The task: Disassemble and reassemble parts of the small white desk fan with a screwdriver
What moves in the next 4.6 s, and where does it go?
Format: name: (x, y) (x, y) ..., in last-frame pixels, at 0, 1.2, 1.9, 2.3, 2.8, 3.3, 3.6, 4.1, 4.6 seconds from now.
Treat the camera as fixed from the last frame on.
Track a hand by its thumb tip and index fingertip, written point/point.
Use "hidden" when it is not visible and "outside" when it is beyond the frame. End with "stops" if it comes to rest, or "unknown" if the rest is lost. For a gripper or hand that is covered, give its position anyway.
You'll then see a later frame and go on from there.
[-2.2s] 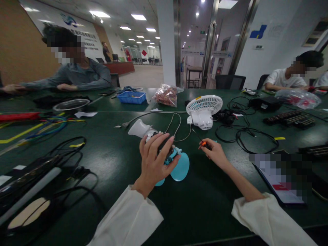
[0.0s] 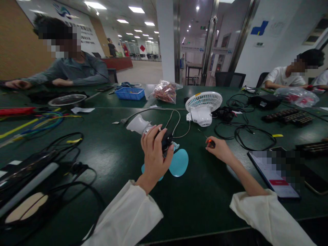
orange and black screwdriver: (210, 142) (198, 153) (198, 150) (196, 151) (195, 152) (195, 153) (194, 153) (196, 151) (207, 145)
left hand: (171, 146)/(167, 130) (191, 169)/(197, 168) (187, 167)/(191, 165) (181, 157)/(187, 153) (177, 150)/(183, 149) (177, 150)/(180, 149) (176, 148)/(179, 147) (176, 146)/(179, 139) (176, 147)/(178, 142)
right hand: (207, 148)/(206, 144) (195, 166)/(190, 155) (194, 155)/(189, 150) (193, 157)/(188, 152) (192, 159)/(188, 154) (191, 159)/(187, 154) (191, 160)/(186, 155) (191, 159)/(187, 151) (208, 151)/(206, 144)

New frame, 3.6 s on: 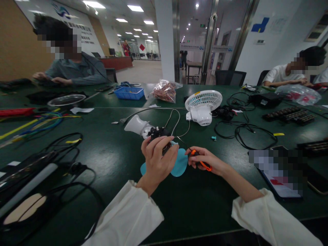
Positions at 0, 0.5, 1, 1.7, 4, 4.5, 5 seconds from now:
orange and black screwdriver: (194, 153) (196, 151) (207, 145) (203, 154) (195, 159) (194, 159) (196, 155)
fan motor assembly with blue blades: (159, 141) (160, 141) (159, 141) (159, 142) (153, 147) stops
left hand: (175, 149)/(178, 147) (174, 146)/(178, 139) (175, 147)/(177, 142) (175, 147)/(177, 142) unknown
right hand: (190, 160)/(186, 155) (190, 159)/(187, 151) (208, 151)/(205, 144) (208, 160)/(202, 150) (200, 164)/(195, 160) (200, 163)/(194, 159) (201, 160)/(196, 155)

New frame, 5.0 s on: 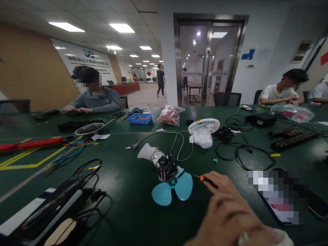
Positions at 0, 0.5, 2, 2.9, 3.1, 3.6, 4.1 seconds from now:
left hand: (229, 222)/(231, 213) (182, 172)/(187, 167) stops
right hand: (207, 183)/(203, 178) (210, 181)/(204, 173) (215, 179)/(212, 168) (215, 177)/(212, 167) (215, 176)/(210, 170) (214, 176)/(213, 168) (216, 174)/(216, 171)

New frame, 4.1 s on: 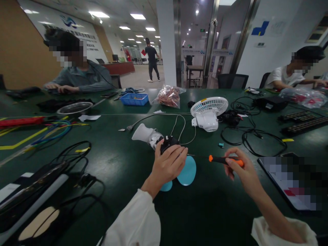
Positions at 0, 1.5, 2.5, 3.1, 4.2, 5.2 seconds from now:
right hand: (226, 159)/(224, 156) (227, 160)/(226, 150) (225, 165)/(224, 155) (225, 161)/(221, 152) (225, 157)/(224, 165) (226, 167)/(217, 161)

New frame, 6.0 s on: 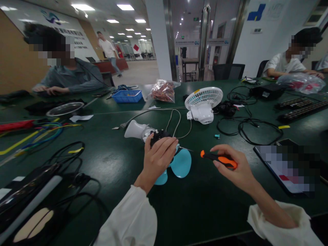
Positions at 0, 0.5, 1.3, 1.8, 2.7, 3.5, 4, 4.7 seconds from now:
orange and black screwdriver: (205, 154) (205, 153) (206, 150) stops
right hand: (214, 163)/(211, 153) (215, 160)/(214, 148) (216, 155)/(217, 141) (218, 154)/(218, 144) (220, 147)/(217, 146) (219, 150)/(217, 144) stops

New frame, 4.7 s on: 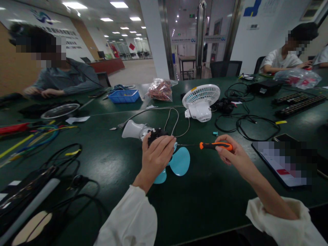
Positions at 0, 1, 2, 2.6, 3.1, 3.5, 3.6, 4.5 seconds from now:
right hand: (216, 148)/(215, 144) (214, 146)/(214, 148) (215, 145)/(216, 151) (216, 144)/(216, 147) (215, 146)/(216, 148) (215, 146)/(215, 156) (213, 151)/(211, 147) (211, 157)/(211, 148)

